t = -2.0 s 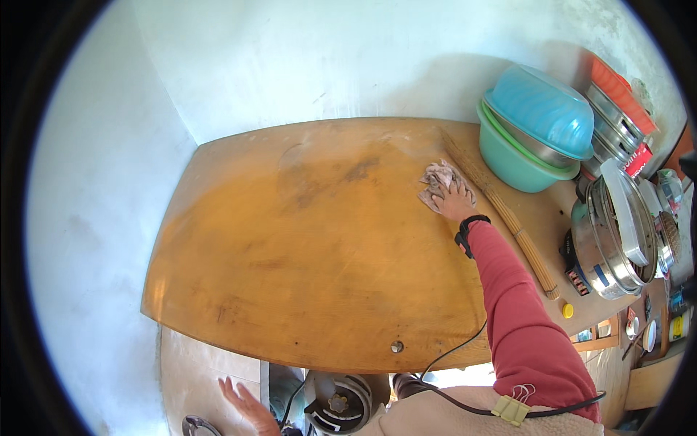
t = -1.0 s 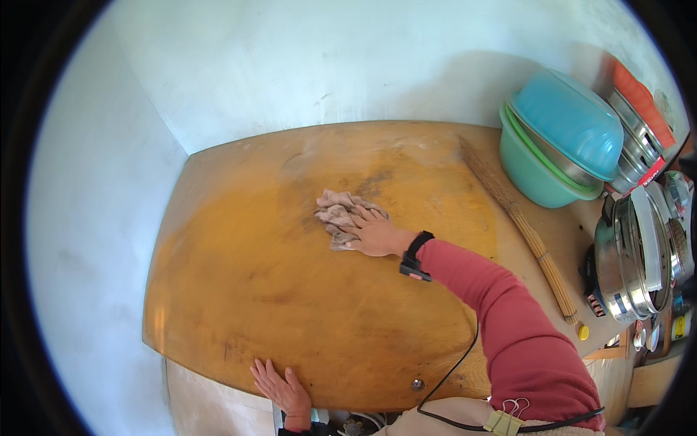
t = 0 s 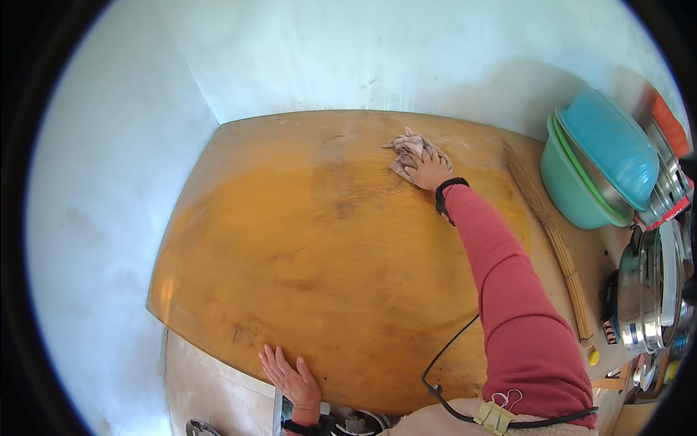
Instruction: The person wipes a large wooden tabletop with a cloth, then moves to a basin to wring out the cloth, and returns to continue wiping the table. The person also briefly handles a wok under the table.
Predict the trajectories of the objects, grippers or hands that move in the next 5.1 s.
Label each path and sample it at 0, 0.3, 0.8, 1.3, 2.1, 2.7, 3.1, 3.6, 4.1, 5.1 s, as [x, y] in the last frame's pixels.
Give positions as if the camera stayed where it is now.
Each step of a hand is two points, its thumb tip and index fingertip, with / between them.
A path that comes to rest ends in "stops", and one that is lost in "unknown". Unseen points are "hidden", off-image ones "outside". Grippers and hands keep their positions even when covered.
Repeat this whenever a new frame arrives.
pinkish-gray cloth: [414, 153] [402, 182] [394, 184] [359, 198] [330, 198] [330, 186] [318, 141] [338, 157] [348, 155] [348, 137]
right hand: [404, 171]/[414, 152] [400, 205]/[401, 182] [392, 213]/[392, 190] [358, 233]/[354, 210] [325, 230]/[324, 209] [331, 213]/[327, 192] [313, 160]/[318, 143] [340, 175]/[338, 158] [348, 174]/[347, 156] [342, 158]/[347, 141]

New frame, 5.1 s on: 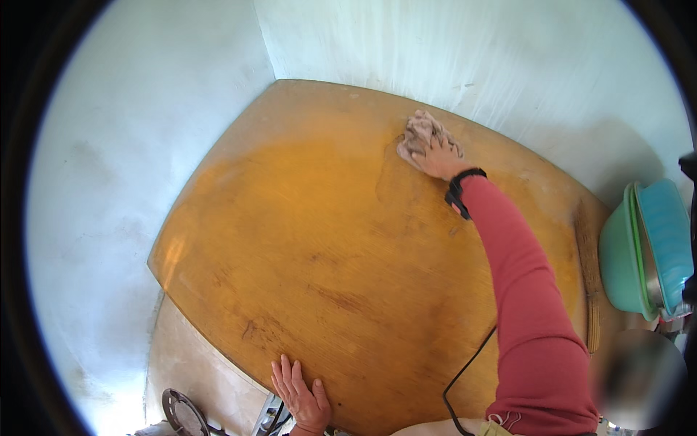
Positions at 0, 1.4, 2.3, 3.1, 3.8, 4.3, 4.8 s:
pinkish-gray cloth: [425, 136] [523, 192] [532, 320] stops
left hand: [318, 382]/[296, 364] [310, 375]/[288, 357] [315, 356]/[289, 339] [312, 345]/[285, 328] [303, 340]/[275, 324] [294, 393]/[278, 379] [324, 418]/[312, 414]
right hand: [413, 158]/[421, 140] [504, 208]/[513, 192] [560, 356]/[575, 337] [528, 417]/[545, 398] [524, 419]/[542, 400] [536, 411]/[548, 394] unknown

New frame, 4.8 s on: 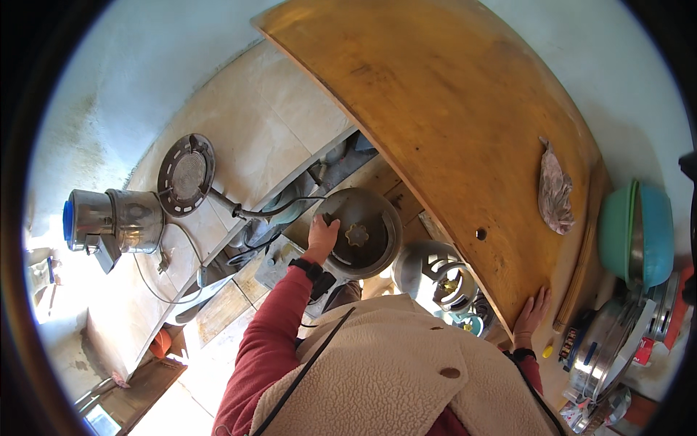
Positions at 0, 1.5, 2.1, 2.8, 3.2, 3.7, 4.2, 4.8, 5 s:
dark gray gas cylinder: [358, 230] [359, 230] [358, 231] [356, 232] [357, 231] [367, 235] [382, 234] [382, 238] [383, 246]
left hand: [338, 219]/[323, 216] [329, 225]/[326, 218] [328, 225]/[326, 217] [334, 221]/[324, 216] [335, 222]/[323, 222] [343, 232]/[338, 225] [371, 219]/[366, 209] [396, 253]/[384, 235] [342, 210]/[339, 208]

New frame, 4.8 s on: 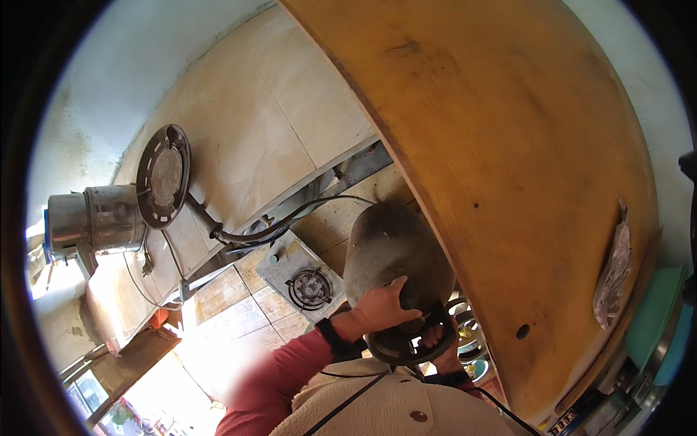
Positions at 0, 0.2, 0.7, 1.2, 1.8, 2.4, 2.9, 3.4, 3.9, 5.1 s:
dark gray gas cylinder: [399, 272] [400, 275] [400, 273] [404, 273] [410, 252] [427, 242] [424, 236] [421, 236] [409, 234] [410, 239]
dark rubber gas hose: [292, 216] [292, 216] [294, 215] [316, 193] [311, 199] [296, 212] [289, 219] [301, 219] [300, 211] [292, 230]
left hand: [411, 308]/[401, 278] [354, 234]/[353, 227] [317, 200]/[311, 194] [347, 161]/[357, 159] [349, 158]/[365, 153] [346, 163]/[362, 155] [333, 171]/[349, 162] [335, 180]/[348, 172] [324, 177]/[335, 174] [342, 185]/[354, 189]
right hand: [455, 316]/[441, 339] [457, 317]/[445, 341] [462, 321]/[450, 343] [463, 313]/[452, 336] [466, 288]/[456, 306] [478, 288]/[475, 299] [475, 270]/[471, 284] [472, 267]/[467, 279] [455, 267]/[451, 273] [449, 281]/[446, 280]

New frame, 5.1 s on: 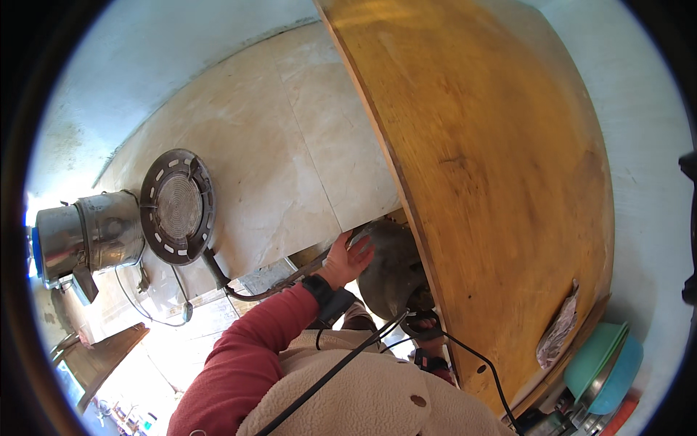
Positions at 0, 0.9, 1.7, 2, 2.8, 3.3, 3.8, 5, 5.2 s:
pinkish-gray cloth: [558, 330] [558, 330] [558, 330] [558, 330] [540, 257] [510, 253] [544, 114] [588, 156] [587, 244]
dark gray gas cylinder: [392, 272] [388, 271] [381, 281] [378, 284] hidden hidden hidden hidden hidden
left hand: [350, 231]/[357, 233] [338, 233]/[345, 233] [321, 232]/[323, 227] [334, 225]/[336, 228] [531, 221]/[529, 200] [493, 266]/[514, 262] [545, 121]/[547, 109] [600, 185]/[606, 172] [599, 269]/[601, 266]
right hand: [425, 317]/[422, 315] [434, 342]/[428, 336] [425, 386]/[411, 381] [507, 393]/[501, 382] [514, 268]/[522, 240] [460, 375]/[478, 368] [460, 380]/[473, 372] [455, 385]/[469, 377] [453, 386]/[467, 379]

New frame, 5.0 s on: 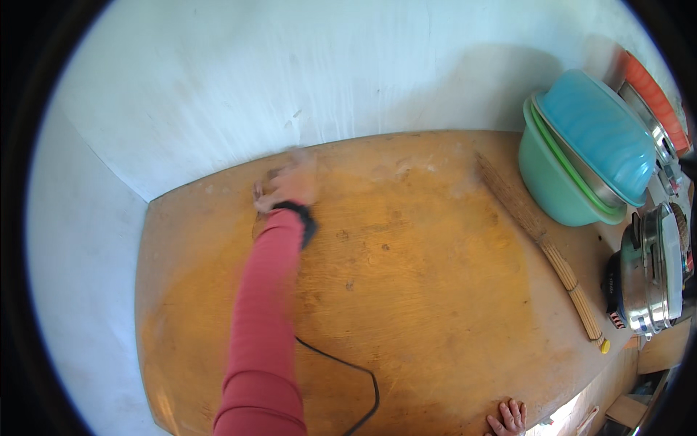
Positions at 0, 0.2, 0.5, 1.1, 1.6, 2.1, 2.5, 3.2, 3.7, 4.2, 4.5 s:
pinkish-gray cloth: [281, 183] [407, 168] [337, 160] [248, 183] [320, 158] [265, 177] [331, 208] [436, 184] [222, 195] [318, 262] [293, 179]
left hand: [309, 176]/[296, 158] [430, 181]/[431, 167] [337, 169]/[339, 151] [272, 184]/[256, 175] [337, 175]/[334, 155] [280, 186]/[276, 177] [318, 228]/[326, 213] [437, 203]/[441, 193] [221, 208]/[225, 202] [300, 287]/[310, 270] [283, 197]/[287, 187]

